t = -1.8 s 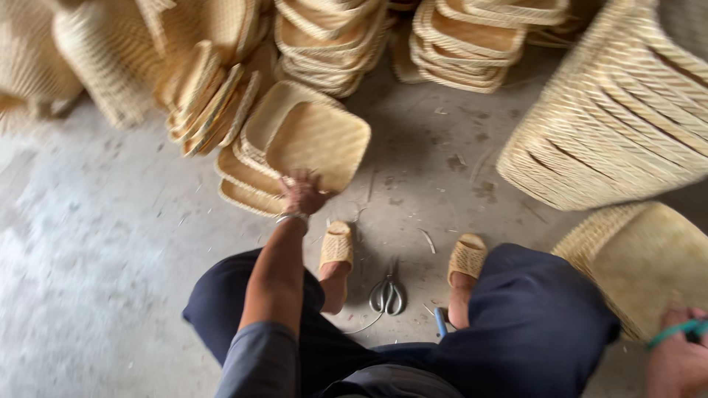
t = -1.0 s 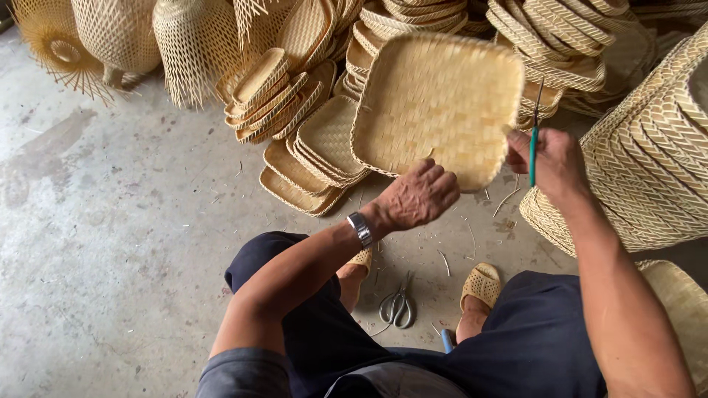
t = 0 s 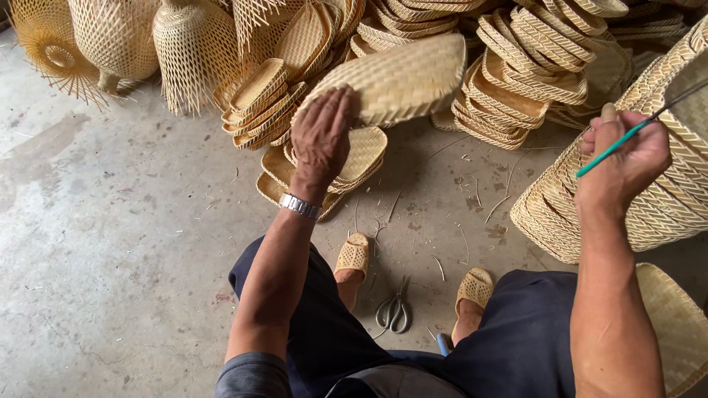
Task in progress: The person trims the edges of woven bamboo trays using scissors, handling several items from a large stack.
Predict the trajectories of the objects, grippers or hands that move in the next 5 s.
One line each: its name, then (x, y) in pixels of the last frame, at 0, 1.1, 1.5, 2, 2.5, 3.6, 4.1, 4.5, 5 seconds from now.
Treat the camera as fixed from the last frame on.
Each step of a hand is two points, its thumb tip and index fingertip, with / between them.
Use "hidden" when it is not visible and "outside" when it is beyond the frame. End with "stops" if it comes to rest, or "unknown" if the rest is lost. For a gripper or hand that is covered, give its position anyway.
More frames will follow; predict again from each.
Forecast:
green-handled scissors: (642, 125) (621, 137) (632, 143) (452, 204) (420, 201) (420, 193) (596, 160) (494, 189) (422, 192)
square woven bamboo tray: (382, 84) (503, 113) (506, 141) (449, 77) (474, 71) (455, 68) (456, 67) (450, 64) (461, 67)
left hand: (346, 107)/(350, 87) (379, 146)/(389, 101) (371, 124)/(386, 106) (336, 102)/(336, 83) (346, 108)/(346, 89) (335, 105)/(337, 88) (321, 96)/(339, 81) (323, 96)/(332, 81) (349, 105)/(348, 85)
right hand: (606, 115)/(610, 116) (594, 132)/(586, 157) (592, 145)/(596, 162) (439, 219)/(467, 211) (404, 215)/(438, 208) (407, 201)/(439, 203) (550, 165)/(572, 182) (460, 196)/(495, 179) (406, 212)/(445, 203)

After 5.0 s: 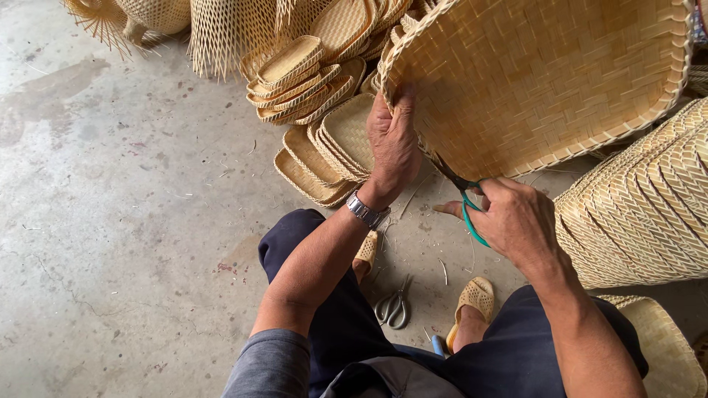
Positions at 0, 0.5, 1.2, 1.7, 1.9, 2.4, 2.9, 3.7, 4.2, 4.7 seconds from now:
green-handled scissors: (465, 192) (449, 222) (516, 173) (622, 157) (644, 156) (651, 158) (629, 160) (665, 172) (549, 156) (537, 160)
square woven bamboo tray: (533, 72) (516, 68) (481, 59) (468, 62) (484, 80) (506, 100) (521, 101) (554, 118) (519, 152) (517, 139)
left hand: (407, 93)/(409, 72) (391, 82)/(392, 63) (389, 92)/(389, 83) (375, 83)/(374, 73) (387, 85)/(389, 73) (408, 91)/(397, 72) (502, 175)/(510, 153) (434, 111)/(448, 93) (479, 148)/(480, 114) (483, 156)/(486, 116)
right hand: (445, 210)/(486, 207) (437, 237)/(474, 228) (482, 171)/(481, 165) (586, 144)/(581, 147) (629, 143)/(604, 139) (608, 158)/(602, 145) (588, 157)/(587, 154) (641, 167)/(638, 180) (547, 169)/(575, 155) (539, 170)/(560, 167)

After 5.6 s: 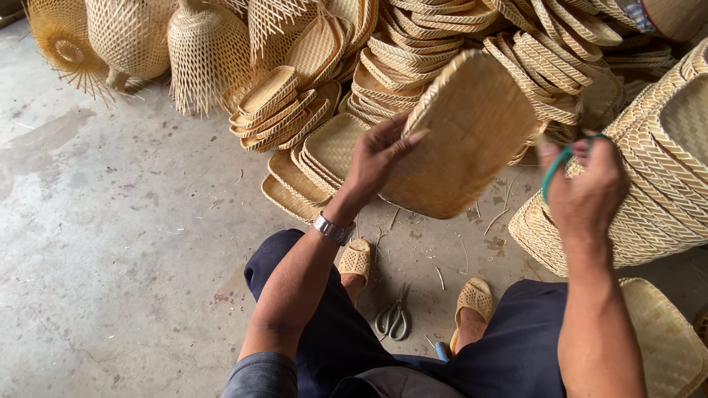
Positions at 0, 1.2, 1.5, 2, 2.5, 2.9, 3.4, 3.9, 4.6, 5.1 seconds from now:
green-handled scissors: (566, 153) (578, 156) (594, 151) (570, 158) (533, 196) (640, 153) (651, 160) (640, 149) (590, 168) outside
square woven bamboo tray: (465, 135) (455, 78) (465, 87) (472, 97) (477, 108) (514, 118) (536, 119) (511, 92) (512, 89) (607, 111)
left hand: (417, 138)/(417, 110) (346, 104)/(361, 86) (350, 105)/(366, 92) (362, 109)/(376, 103) (371, 111)/(386, 113) (377, 117)/(397, 107) (414, 134)/(427, 105) (435, 156)/(441, 116) (464, 203)/(492, 181) (435, 176)/(447, 140)
right hand: (543, 153)/(569, 155) (539, 167)/(537, 156) (556, 157)/(550, 143) (550, 156)/(570, 159) (510, 187)/(528, 189) (607, 144)/(598, 134) (626, 145)/(621, 125) (609, 134)/(613, 151) (572, 145)/(568, 156) (680, 174)/(672, 178)

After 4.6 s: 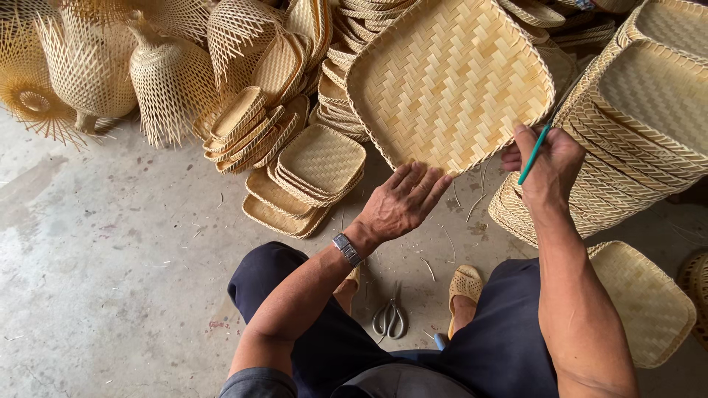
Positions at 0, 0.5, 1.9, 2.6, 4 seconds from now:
green-handled scissors: (539, 146) (648, 144) (633, 363) (616, 344) (463, 218)
square woven bamboo tray: (451, 83) (546, 90) (637, 301) (624, 292) (624, 292)
square woven bamboo tray: (322, 159) (322, 159) (322, 159) (322, 159) (387, 221)
left hand: (430, 197)/(450, 171) (398, 175)/(401, 139) (407, 228)/(409, 209) (351, 208)/(345, 193) (337, 230)/(336, 213)
right hand: (518, 126)/(517, 138) (622, 139)/(616, 144) (625, 348)/(618, 355) (610, 326)/(606, 333) (449, 223)/(468, 221)

